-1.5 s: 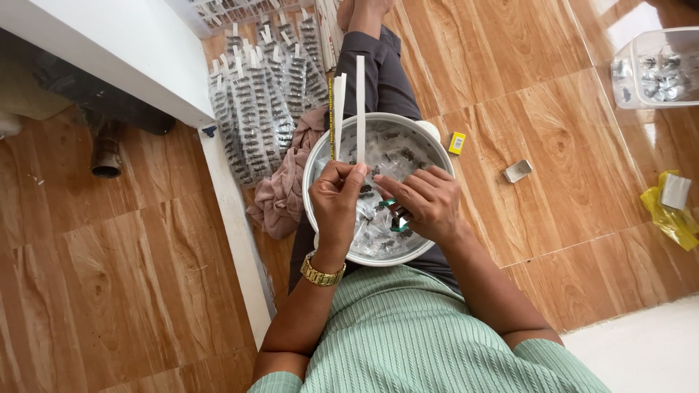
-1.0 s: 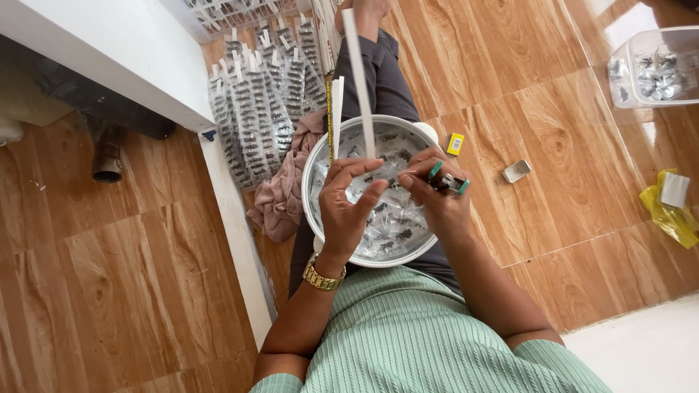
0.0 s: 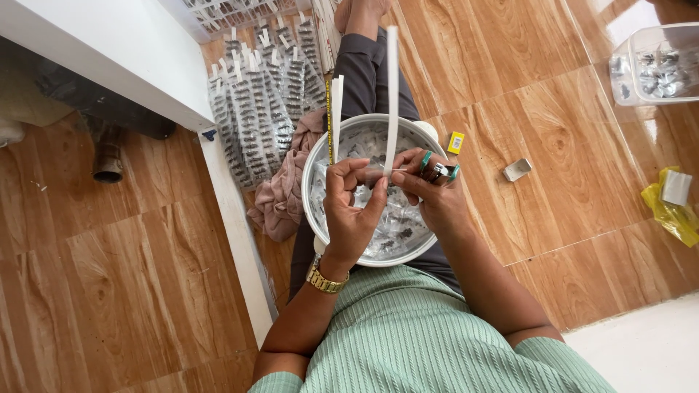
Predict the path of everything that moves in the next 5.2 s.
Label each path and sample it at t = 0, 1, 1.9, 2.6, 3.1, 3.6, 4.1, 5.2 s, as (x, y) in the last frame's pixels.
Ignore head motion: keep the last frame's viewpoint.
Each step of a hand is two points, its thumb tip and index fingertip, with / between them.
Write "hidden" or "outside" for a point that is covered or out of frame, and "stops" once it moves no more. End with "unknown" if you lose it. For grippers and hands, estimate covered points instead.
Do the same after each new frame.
long white cardboard strip: (392, 100) (416, 90) (409, 99) (407, 101) (406, 107) (423, 110) (440, 106) (415, 100)
green and metal stapler: (439, 169) (443, 164) (442, 155) (443, 157) (431, 172) (423, 184) (419, 185) (408, 176)
small clear packet of dark bits: (379, 177) (387, 177) (384, 179) (385, 180) (384, 180) (395, 184) (393, 186) (383, 179)
left hand: (385, 181)/(365, 163) (397, 183)/(394, 184) (397, 181)/(396, 180) (399, 181)/(395, 182) (397, 184)/(392, 185) (405, 191)/(398, 188) (407, 194)/(400, 189) (400, 193)/(375, 151)
right hand: (393, 177)/(406, 176) (400, 166)/(406, 172) (410, 161)/(406, 159) (416, 175)/(418, 165) (429, 192)/(418, 162) (416, 204)/(412, 172) (414, 206)/(413, 178) (397, 192)/(399, 170)

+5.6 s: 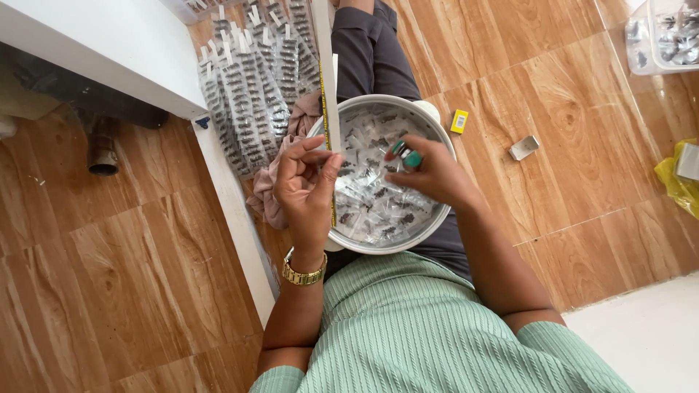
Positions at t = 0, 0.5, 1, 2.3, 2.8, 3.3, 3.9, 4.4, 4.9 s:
long white cardboard strip: (327, 71) (305, 75) (310, 76) (360, 74) (396, 88) (427, 109) (390, 101) (396, 92) (413, 88)
green and metal stapler: (406, 154) (380, 182) (406, 155) (435, 152) (454, 172) (442, 191) (441, 175) (444, 167) (450, 164)
small clear packet of dark bits: hidden hidden (395, 166) (382, 167) (387, 174) (392, 183) (390, 179) stops
left hand: (340, 158)/(319, 140) (322, 159)/(303, 143) (321, 157)/(308, 140) (362, 160)/(367, 155) (372, 169)/(381, 174) (393, 180)/(395, 189) (380, 174)/(391, 166) (392, 179)/(366, 149) (401, 177)/(399, 176)
right hand: (386, 185)/(386, 162) (384, 196)/(391, 187) (399, 167)/(407, 163) (395, 167)/(397, 156) (408, 178)/(402, 162) (404, 191)/(400, 186) (396, 186)/(400, 169) (393, 171)/(404, 170) (396, 164)/(412, 163)

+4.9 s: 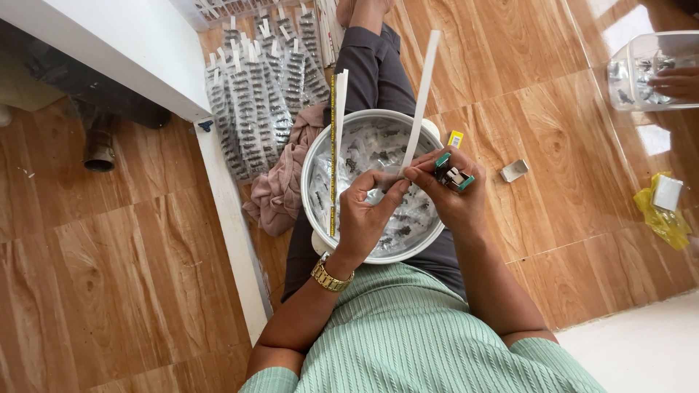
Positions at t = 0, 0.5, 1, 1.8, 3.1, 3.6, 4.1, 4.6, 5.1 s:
long white cardboard strip: (423, 100) (408, 108) (413, 105) (411, 106) (410, 106) (436, 113) (461, 124) (461, 131) (439, 125)
green and metal stapler: (453, 174) (459, 164) (453, 170) (451, 157) (430, 176) (426, 191) stops
small clear packet of dark bits: (393, 180) (393, 177) (393, 180) (391, 179) (386, 187) (398, 192) (397, 195) stops
left hand: (407, 183)/(405, 182) (399, 178)/(397, 188) (402, 180)/(398, 188) (397, 181)/(393, 186) (396, 188)/(393, 189) (410, 198)/(404, 197) (408, 200)/(404, 195) (406, 201)/(402, 194) (420, 211)/(398, 164)
right hand: (403, 171)/(417, 171) (416, 166)/(418, 162) (406, 177)/(412, 173) (424, 166)/(418, 162) (435, 192)/(428, 164) (427, 203)/(418, 178) (425, 207)/(416, 183) (421, 203)/(412, 181) (419, 202)/(415, 182)

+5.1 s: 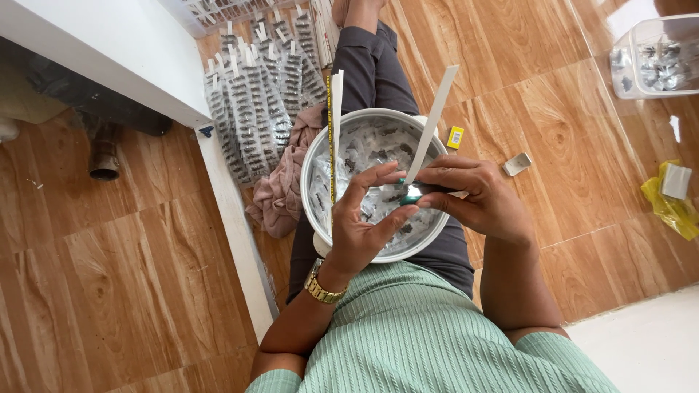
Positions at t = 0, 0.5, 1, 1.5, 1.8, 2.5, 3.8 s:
long white cardboard strip: (433, 122) (414, 125) (338, 108) (301, 107) (307, 107) (340, 134) (386, 174)
green and metal stapler: (418, 192) (403, 190) (415, 140) (373, 176) (399, 168) (456, 187) (466, 235)
small clear packet of dark bits: (391, 196) (383, 192) (357, 179) (320, 181) (316, 183) hidden hidden
small clear packet of dark bits: hidden hidden hidden hidden (386, 182) (379, 202) (376, 249)
left hand: (416, 210)/(392, 164) (397, 202)/(380, 171) (361, 175)/(327, 143) (330, 177)/(293, 152) (324, 179)/(293, 155) (367, 226)/(368, 204) (393, 265)/(376, 223)
right hand: (416, 201)/(411, 181) (405, 197)/(399, 184) (424, 159)/(413, 137) (385, 171)/(379, 168) (389, 177)/(395, 175) (396, 201)/(403, 190) (392, 250)/(405, 239)

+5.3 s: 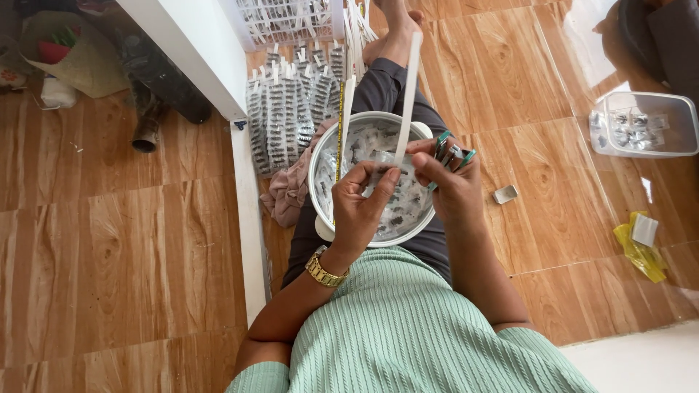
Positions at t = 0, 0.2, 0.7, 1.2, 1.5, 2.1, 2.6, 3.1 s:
long white cardboard strip: (410, 96) (408, 93) (403, 92) (417, 96) (436, 100) (457, 120) (457, 130) (451, 135)
green and metal stapler: (453, 156) (455, 155) (450, 147) (437, 163) (434, 168) (428, 184) (428, 185) (424, 189)
small clear packet of dark bits: (389, 163) (388, 163) (382, 162) (391, 165) (401, 173) (398, 180) (398, 181) (395, 186)
left hand: (397, 172)/(397, 172) (394, 172)/(395, 172) (389, 171)/(390, 176) (397, 176)/(395, 177) (406, 182)/(401, 178) (407, 190)/(405, 184) stops
right hand: (410, 157)/(415, 152) (419, 155)/(412, 148) (451, 147)/(426, 131) (434, 181)/(426, 149) (427, 191)/(426, 152) (417, 203)/(419, 175) (416, 200)/(418, 174) (415, 207)/(413, 177)

